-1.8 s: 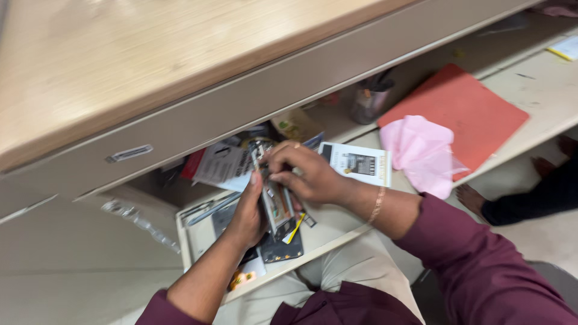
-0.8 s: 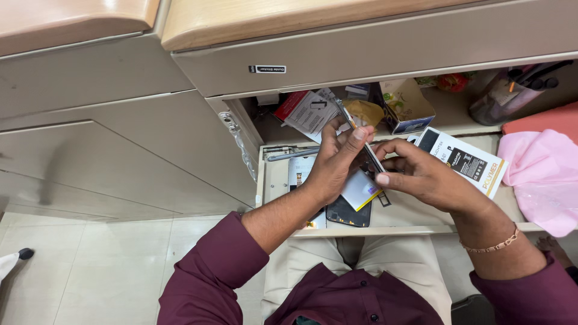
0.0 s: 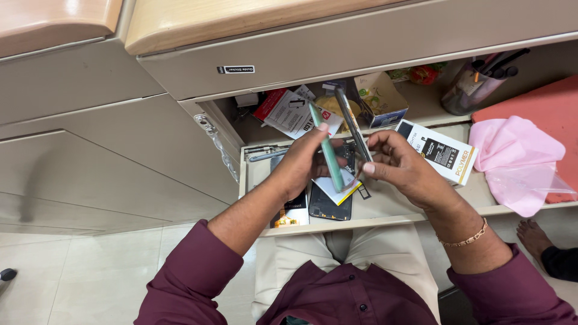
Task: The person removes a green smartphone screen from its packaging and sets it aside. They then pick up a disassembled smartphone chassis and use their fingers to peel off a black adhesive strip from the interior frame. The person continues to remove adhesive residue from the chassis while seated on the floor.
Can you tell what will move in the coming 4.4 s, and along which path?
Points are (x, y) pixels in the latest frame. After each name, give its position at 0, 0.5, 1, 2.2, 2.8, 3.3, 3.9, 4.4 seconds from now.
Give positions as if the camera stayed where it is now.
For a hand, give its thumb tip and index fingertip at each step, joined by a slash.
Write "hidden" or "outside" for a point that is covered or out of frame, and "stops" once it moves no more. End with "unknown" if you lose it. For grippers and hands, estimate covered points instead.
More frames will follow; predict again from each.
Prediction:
green smartphone screen: (326, 149) (321, 161) (315, 151) (308, 143) (304, 141) (297, 139) (290, 135) (289, 127)
disassembled smartphone chassis: (354, 126) (359, 126) (359, 120) (351, 128) (355, 123) (352, 125) (366, 119) (410, 102)
left hand: (323, 124)/(333, 130) (313, 150)/(324, 147) (304, 139)/(316, 137) (296, 135)/(306, 133) (293, 134)/(303, 131) (287, 134)/(299, 130) (278, 129)/(284, 128) (274, 122)/(293, 123)
right hand: (366, 167)/(367, 146) (371, 162)/(374, 135) (380, 163)/(383, 147) (370, 170)/(388, 140) (375, 168)/(384, 145) (375, 170)/(384, 146) (381, 155)/(397, 132) (415, 130)/(435, 113)

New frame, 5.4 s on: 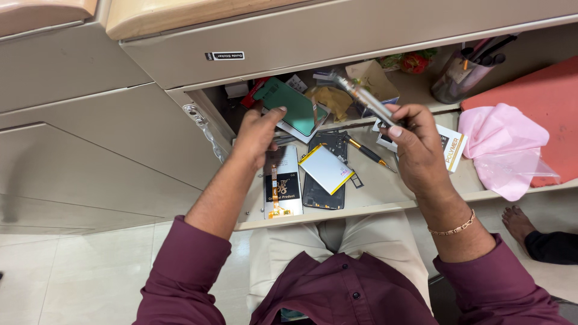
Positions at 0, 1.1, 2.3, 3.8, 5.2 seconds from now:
disassembled smartphone chassis: (368, 101) (313, 182) (313, 176) (319, 177) (361, 188)
small thin metal blade: hidden outside outside (563, 65) hidden
left hand: (282, 109)/(282, 108) (254, 131)/(315, 126) (270, 117)/(313, 127) (271, 116)/(326, 118) (313, 171)/(345, 141)
right hand: (395, 129)/(397, 115) (404, 161)/(403, 155) outside (560, 80)/(554, 77) (372, 181)/(363, 180)

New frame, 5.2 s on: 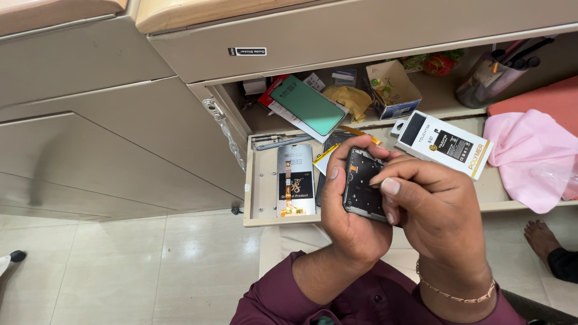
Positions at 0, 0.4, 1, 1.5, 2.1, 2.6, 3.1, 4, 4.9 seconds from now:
disassembled smartphone chassis: (379, 188) (380, 187) (395, 189) (395, 187) (391, 189) (390, 191) (390, 190) (387, 191) (379, 198)
left hand: (332, 169)/(365, 141) (335, 171)/(365, 140) (340, 179)/(378, 150) (341, 179)/(378, 153) (337, 182)/(373, 160) (338, 180)/(372, 158) (336, 179)/(369, 155) (338, 176)/(370, 154) (341, 173)/(374, 155)
right hand: (389, 182)/(380, 181) (389, 182)/(381, 179) (371, 200)/(374, 190) (362, 200)/(368, 192) (357, 205)/(361, 200) (356, 208)/(360, 203) stops

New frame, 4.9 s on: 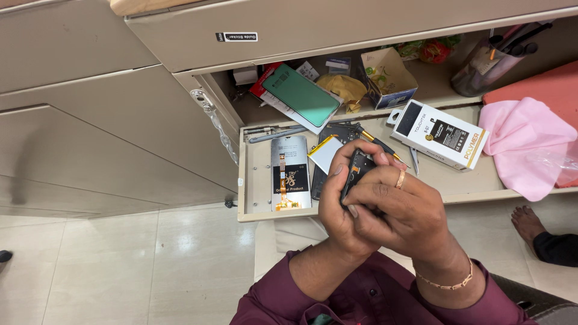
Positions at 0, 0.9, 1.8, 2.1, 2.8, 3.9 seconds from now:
disassembled smartphone chassis: (377, 193) (385, 204) (387, 215) (388, 221) (385, 212) (387, 218)
left hand: (337, 167)/(372, 149) (345, 168)/(383, 154) (352, 160)/(396, 153) (338, 147)/(401, 147) (341, 160)/(384, 148) (348, 163)/(395, 141)
right hand: (353, 205)/(355, 198) (358, 205)/(359, 196) (360, 200)/(359, 189) (367, 181)/(368, 172) (379, 158)/(382, 147) (375, 166)/(380, 157)

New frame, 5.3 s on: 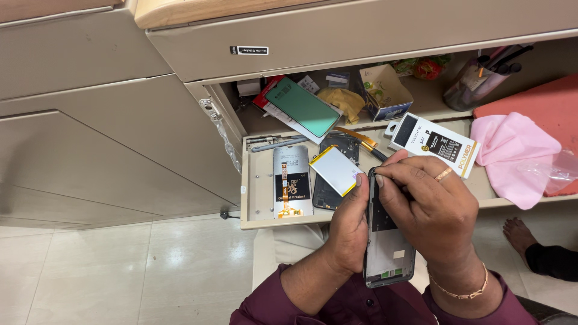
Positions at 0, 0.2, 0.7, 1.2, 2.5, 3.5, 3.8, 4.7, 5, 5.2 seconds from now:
left hand: (356, 173)/(403, 157) (356, 172)/(401, 158) (359, 173)/(405, 159) (359, 171)/(406, 159) (356, 167)/(404, 156) (356, 169)/(402, 157) (360, 175)/(407, 163) stops
right hand: (381, 177)/(385, 168) (379, 182)/(382, 174) (383, 184)/(384, 174) (380, 188)/(382, 177) (371, 204)/(373, 194) (376, 202)/(377, 191) (398, 190)/(390, 175) (395, 186)/(396, 173) (393, 187)/(394, 175) (391, 188)/(392, 176)

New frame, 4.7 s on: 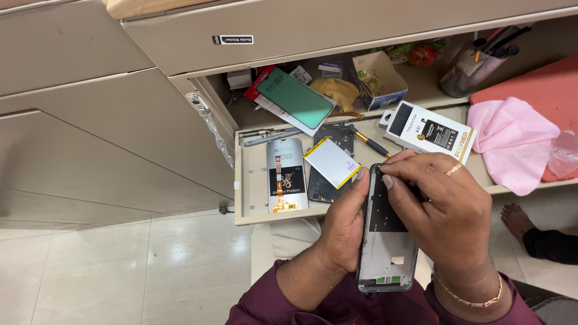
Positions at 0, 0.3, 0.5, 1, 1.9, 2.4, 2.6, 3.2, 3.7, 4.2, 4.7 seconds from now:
right hand: (389, 178)/(390, 165) (387, 179)/(387, 166) (385, 180)/(385, 168) (381, 191)/(380, 181) (381, 196)/(380, 185) (379, 199)/(378, 188) (378, 203)/(377, 192) (380, 199)/(379, 188) (380, 197)/(379, 186) (376, 204)/(375, 194) (374, 217)/(370, 207)

